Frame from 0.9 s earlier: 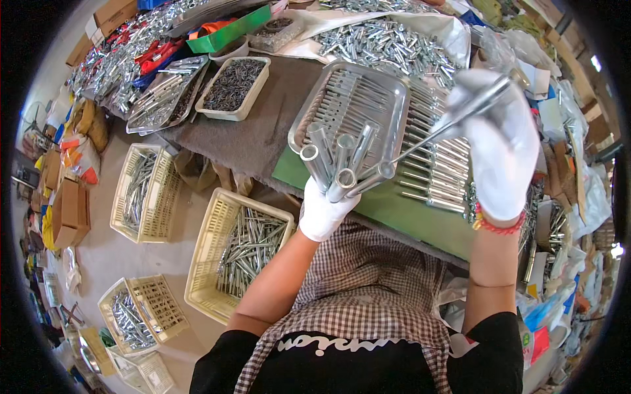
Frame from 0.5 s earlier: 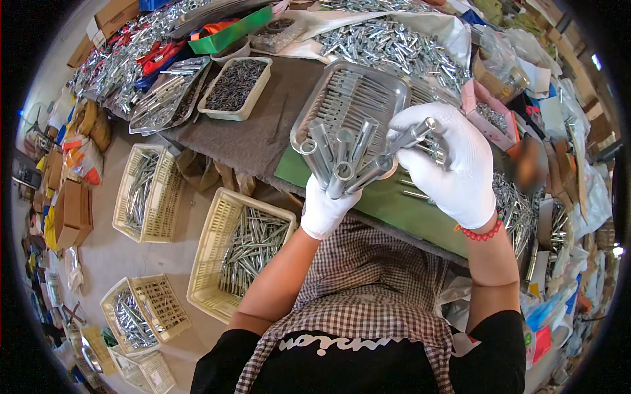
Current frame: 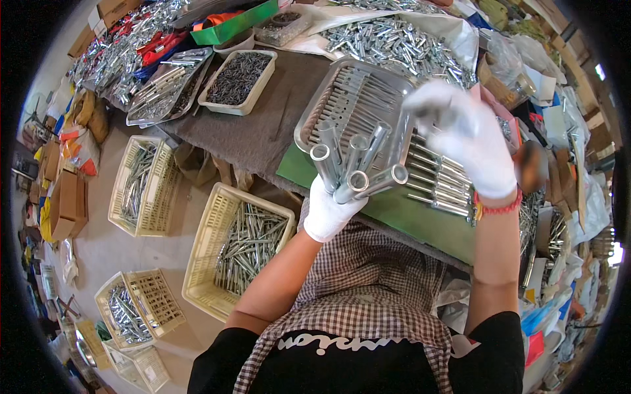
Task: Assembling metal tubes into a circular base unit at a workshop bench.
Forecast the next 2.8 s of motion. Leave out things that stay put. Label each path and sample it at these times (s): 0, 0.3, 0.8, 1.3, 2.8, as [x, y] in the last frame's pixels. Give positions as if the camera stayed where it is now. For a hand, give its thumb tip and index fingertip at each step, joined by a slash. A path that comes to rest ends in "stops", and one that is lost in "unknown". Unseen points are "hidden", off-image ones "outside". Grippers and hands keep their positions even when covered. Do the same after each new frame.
bunch of metal tubes: [352, 165] [356, 167] [360, 170] [358, 163] [455, 210]
left hand: [368, 192]/[359, 176] [368, 195]/[357, 173] [369, 198]/[358, 171] [369, 190]/[359, 164] [432, 238]/[434, 203]
right hand: [420, 133]/[407, 107] [361, 91]/[361, 86] [355, 96]/[358, 91] [471, 70]/[466, 27] [448, 249]/[509, 179]

